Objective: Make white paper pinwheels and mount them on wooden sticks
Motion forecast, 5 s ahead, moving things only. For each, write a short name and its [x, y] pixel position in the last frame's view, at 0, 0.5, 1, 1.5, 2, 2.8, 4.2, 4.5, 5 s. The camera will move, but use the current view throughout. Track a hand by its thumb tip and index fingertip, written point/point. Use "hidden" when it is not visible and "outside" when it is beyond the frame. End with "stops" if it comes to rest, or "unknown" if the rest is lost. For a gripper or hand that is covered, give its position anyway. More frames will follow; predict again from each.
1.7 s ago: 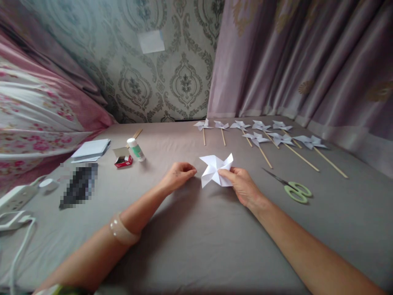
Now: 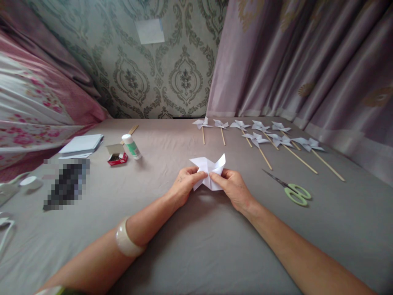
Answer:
white paper pinwheel head: [208, 173] [188, 155] [189, 156] [193, 160] [202, 163] stops
left hand: [209, 175]/[208, 174] [186, 158]/[185, 157] [187, 159]/[186, 159] [192, 162]/[193, 163] [202, 167]/[202, 169] [203, 166]/[203, 167] [203, 167]/[205, 164] stops
right hand: [209, 173]/[206, 174] [214, 177]/[210, 177] [212, 178]/[209, 180] [200, 172]/[201, 172] [205, 169]/[204, 170] stops

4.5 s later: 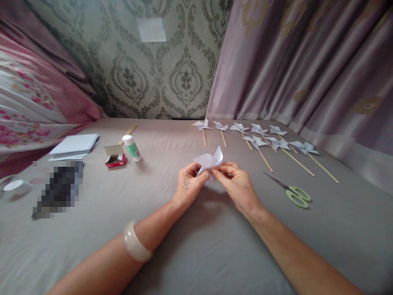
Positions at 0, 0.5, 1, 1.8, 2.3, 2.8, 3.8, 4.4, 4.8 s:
left hand: [211, 172]/[211, 169] [211, 171]/[212, 167] [214, 171]/[212, 168] [213, 171]/[212, 169] [213, 171]/[208, 173] [211, 171]/[206, 174] [212, 171]/[205, 175] [212, 171]/[205, 175] [211, 170]/[208, 172]

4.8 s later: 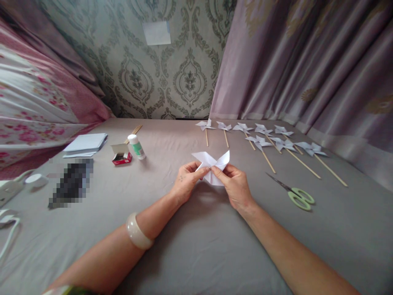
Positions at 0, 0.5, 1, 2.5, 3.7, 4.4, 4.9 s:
white paper pinwheel head: [211, 167] [214, 167] [215, 170] [213, 175] [221, 164] [220, 166] [219, 167]
left hand: [211, 169]/[208, 171] [211, 169]/[207, 168] [210, 170]/[209, 171] [208, 176]/[213, 171] [126, 121]/[125, 127] [130, 134]/[127, 133] [131, 140]/[128, 138]
right hand: [213, 167]/[212, 167] [215, 170]/[215, 164] [216, 169]/[215, 168] [218, 175]/[214, 172] [221, 165]/[221, 164] [220, 165]/[219, 166] [219, 166]/[216, 168]

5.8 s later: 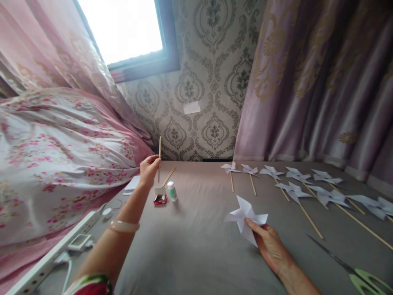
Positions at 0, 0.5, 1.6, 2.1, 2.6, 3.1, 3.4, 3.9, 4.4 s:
white paper pinwheel head: [246, 218] [249, 214] [289, 175] [287, 177] [283, 182] [288, 185] [286, 187] [284, 186] [282, 185]
wooden stick: [160, 160] [209, 188] [256, 190] [261, 184] [261, 184] [260, 186] [259, 186] [256, 187] [250, 185]
left hand: [160, 159]/[161, 156] [213, 190]/[210, 186] [257, 199]/[251, 198] [267, 182]/[266, 181] [270, 183]/[271, 180] [271, 186]/[275, 182] [269, 187]/[274, 183] stops
right hand: [247, 218]/[243, 217] [251, 215]/[249, 213] [281, 178]/[279, 177] [282, 179]/[279, 182] [279, 184]/[280, 186] [284, 185]/[287, 186] [284, 183]/[286, 185] [281, 185]/[283, 184] [279, 186]/[282, 177]

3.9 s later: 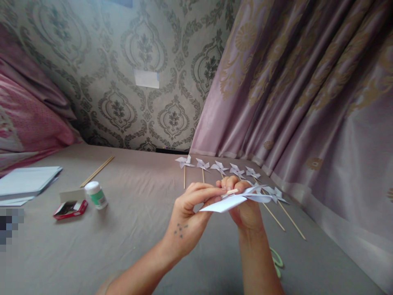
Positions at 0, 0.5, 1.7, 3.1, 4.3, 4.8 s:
white paper pinwheel head: [238, 199] [237, 199] [218, 177] [254, 196] [190, 149] [198, 163]
wooden stick: [210, 200] [204, 200] [198, 196] [219, 202] [186, 186] [191, 194]
small metal thumbtack: hidden hidden hidden hidden [190, 149] [198, 163]
left hand: [222, 200]/[230, 196] [221, 201]/[231, 197] [212, 192]/[216, 186] [221, 206]/[232, 199] [191, 199]/[189, 197] [192, 212]/[192, 208]
right hand: [236, 198]/[237, 195] [234, 199]/[238, 189] [217, 180]/[217, 175] [252, 185]/[241, 178] [177, 210]/[177, 220] [225, 179]/[218, 172]

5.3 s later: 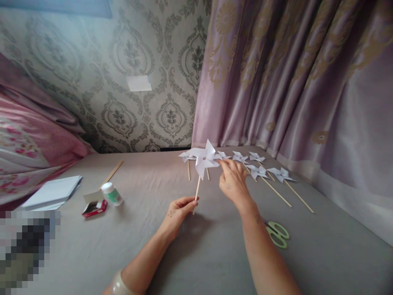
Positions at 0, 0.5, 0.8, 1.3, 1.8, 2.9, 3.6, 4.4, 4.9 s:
white paper pinwheel head: [204, 158] [205, 159] [206, 159] [209, 160] [210, 161] [191, 161] [215, 164] [216, 171] [218, 172]
wooden stick: [198, 188] [198, 189] [199, 189] [200, 190] [200, 191] [193, 189] [219, 191] [220, 189] [222, 189]
small metal thumbtack: [204, 158] [205, 159] [206, 160] [209, 161] [210, 162] [191, 161] [204, 166] [216, 171] [218, 172]
left hand: [199, 203]/[200, 200] [200, 203]/[200, 200] [200, 203]/[200, 201] [200, 204]/[201, 202] [200, 204]/[201, 203] [198, 201]/[198, 198] [193, 198]/[196, 203] [198, 201]/[198, 206] [198, 202]/[199, 207]
right hand: [225, 174]/[218, 162] [218, 174]/[211, 168] [211, 190]/[203, 189] [218, 185]/[211, 181] [225, 174]/[224, 159] [195, 192]/[194, 196] [219, 195]/[217, 197] [223, 195]/[221, 195] [224, 195]/[222, 198]

